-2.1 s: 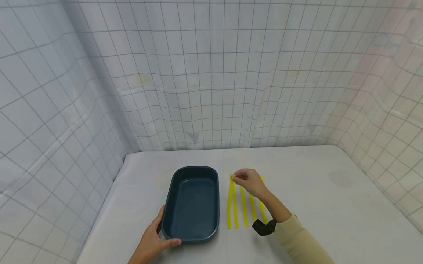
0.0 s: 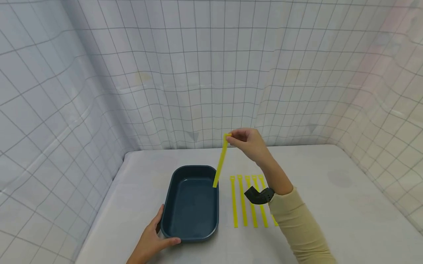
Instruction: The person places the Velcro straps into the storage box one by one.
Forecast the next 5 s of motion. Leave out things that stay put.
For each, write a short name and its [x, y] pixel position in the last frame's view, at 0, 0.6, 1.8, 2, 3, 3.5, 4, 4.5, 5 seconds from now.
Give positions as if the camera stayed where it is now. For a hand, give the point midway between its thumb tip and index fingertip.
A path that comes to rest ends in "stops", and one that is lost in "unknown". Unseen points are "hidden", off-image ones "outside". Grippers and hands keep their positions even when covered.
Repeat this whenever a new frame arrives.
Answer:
yellow Velcro strap: [221, 161] [194, 187] [183, 206] [183, 206] [178, 205] [178, 206] stops
right hand: [220, 139] [193, 163] [182, 177] [182, 178] [178, 178] [179, 179] [178, 181] stops

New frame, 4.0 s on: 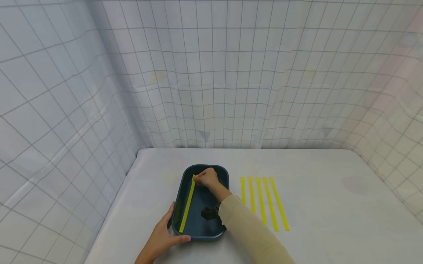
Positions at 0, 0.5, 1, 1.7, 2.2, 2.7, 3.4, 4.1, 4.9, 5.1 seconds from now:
right hand: [188, 179] [186, 182] [186, 181] [186, 178] [202, 169] [218, 164] [234, 170] [239, 175] stops

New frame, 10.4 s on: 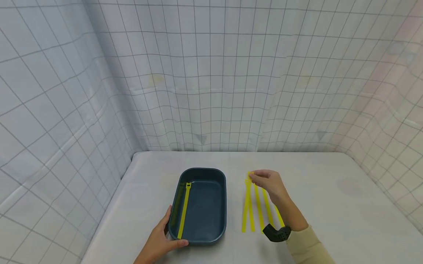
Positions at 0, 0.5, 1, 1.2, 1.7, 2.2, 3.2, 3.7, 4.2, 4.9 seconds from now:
yellow Velcro strap: [246, 202] [248, 203] [248, 199] [249, 194] [242, 177] [225, 184] [197, 205] [192, 209] stops
right hand: [243, 175] [245, 175] [246, 174] [247, 169] [241, 152] [223, 159] [193, 179] stops

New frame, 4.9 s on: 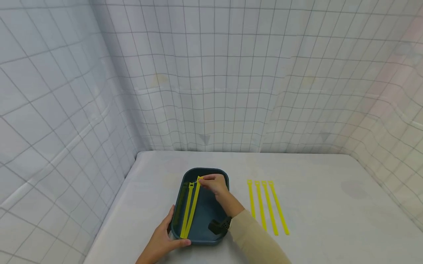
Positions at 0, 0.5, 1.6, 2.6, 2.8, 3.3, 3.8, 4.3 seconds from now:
right hand: [193, 179] [192, 180] [191, 183] [193, 183] [192, 182] [196, 175] [209, 170] [229, 169]

